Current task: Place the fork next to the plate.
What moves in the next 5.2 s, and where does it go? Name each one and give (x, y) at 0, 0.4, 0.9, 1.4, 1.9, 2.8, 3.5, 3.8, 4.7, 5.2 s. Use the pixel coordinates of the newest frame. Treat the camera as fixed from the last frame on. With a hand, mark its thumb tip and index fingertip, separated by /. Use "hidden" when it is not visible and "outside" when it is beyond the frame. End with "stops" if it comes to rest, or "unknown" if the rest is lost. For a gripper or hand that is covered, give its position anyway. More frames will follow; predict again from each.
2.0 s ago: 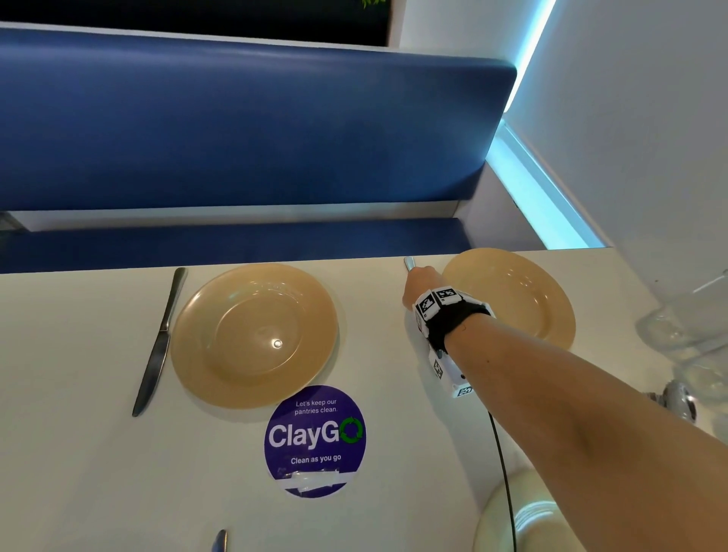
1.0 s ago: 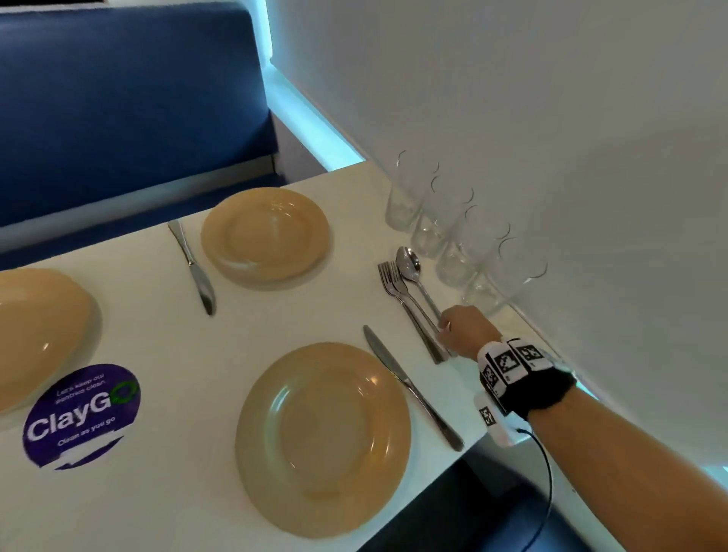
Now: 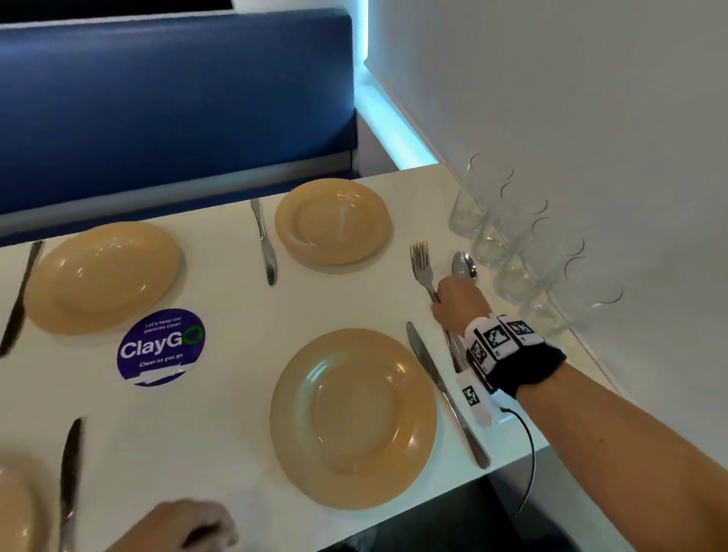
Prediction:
silver fork: hidden hidden (248, 444) (268, 459) (270, 459) (263, 444) stops
silver fork: hidden hidden hidden hidden hidden (290, 295) (393, 205) (391, 209) (383, 208) (383, 208)
silver fork: hidden hidden hidden hidden hidden hidden (201, 196) (212, 192) (221, 198) (227, 242)
silver fork: (370, 348) (310, 371) (296, 407) (294, 417) (301, 404) (281, 248) (193, 191) (204, 188) (212, 196) (205, 224)

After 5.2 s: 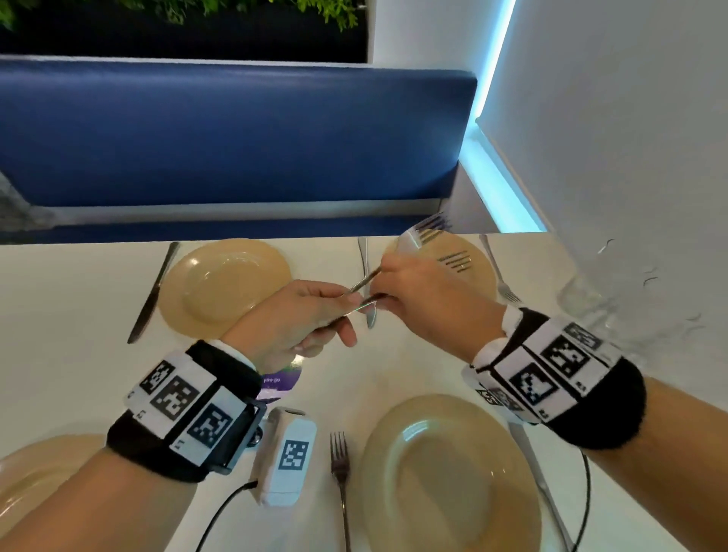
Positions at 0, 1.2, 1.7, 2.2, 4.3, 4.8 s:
silver fork: (387, 294) (411, 372) (334, 304) (304, 285) (300, 276) (300, 276)
silver fork: (373, 274) (284, 284) (254, 254) (197, 253) hidden hidden
left hand: (357, 295)/(370, 315) (295, 299)/(296, 300) (258, 267)/(270, 264) (202, 267)/(215, 262) unknown
right hand: (372, 303)/(361, 293) (405, 361)/(402, 373) (331, 294)/(332, 305) (306, 283)/(305, 279) unknown

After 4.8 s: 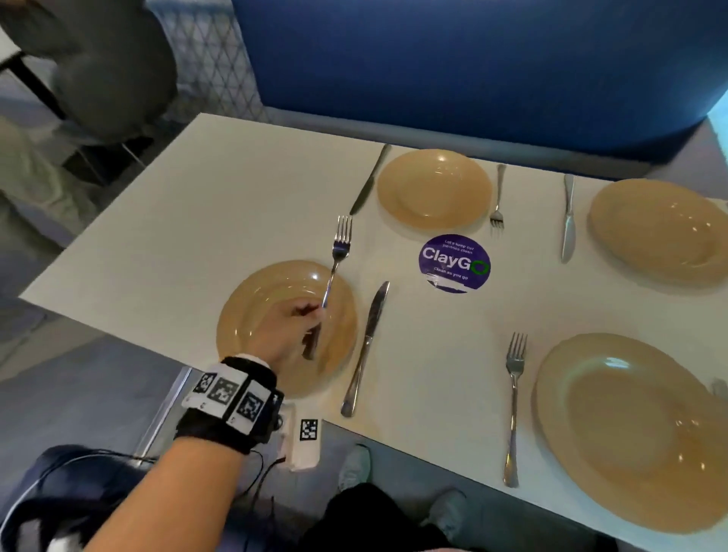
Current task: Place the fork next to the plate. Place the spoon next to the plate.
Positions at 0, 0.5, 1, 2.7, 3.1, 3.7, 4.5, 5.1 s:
silver spoon: outside outside outside outside outside outside (625, 336) (571, 324)

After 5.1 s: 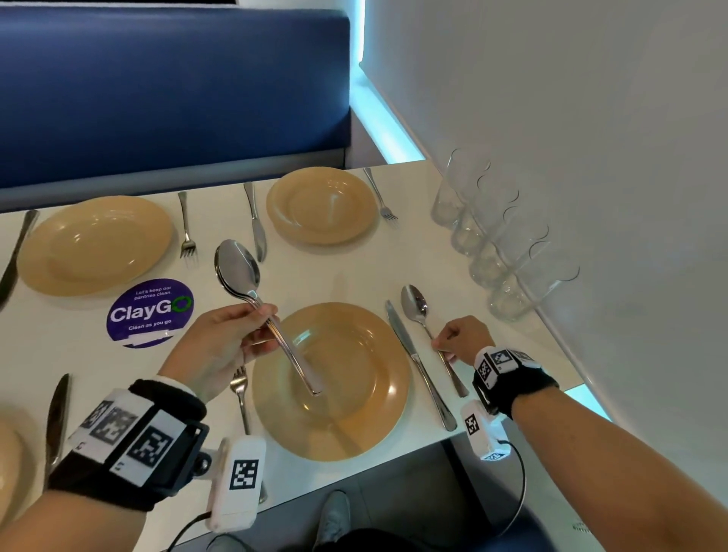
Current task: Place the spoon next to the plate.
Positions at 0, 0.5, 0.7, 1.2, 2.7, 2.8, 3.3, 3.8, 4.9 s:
silver spoon: (432, 338) (436, 350) (435, 351) (418, 347) stops
silver spoon: hidden hidden hidden (247, 319) (130, 449) (125, 456) stops
silver spoon: hidden hidden hidden hidden hidden hidden outside (210, 190) (248, 222)
silver spoon: (267, 318) (277, 315) (278, 318) (219, 323) outside outside outside (21, 277) (73, 250)
left hand: (267, 308)/(277, 312) (276, 305)/(287, 309) (277, 307)/(288, 311) (231, 312)/(242, 317) outside outside outside (40, 256)/(52, 262) (77, 232)/(99, 240)
right hand: (435, 346)/(440, 348) (438, 358)/(444, 360) (431, 344)/(445, 346) (231, 326)/(236, 328) (91, 466)/(79, 477) (79, 442)/(78, 452) outside (188, 182)/(186, 187) (231, 223)/(241, 220)

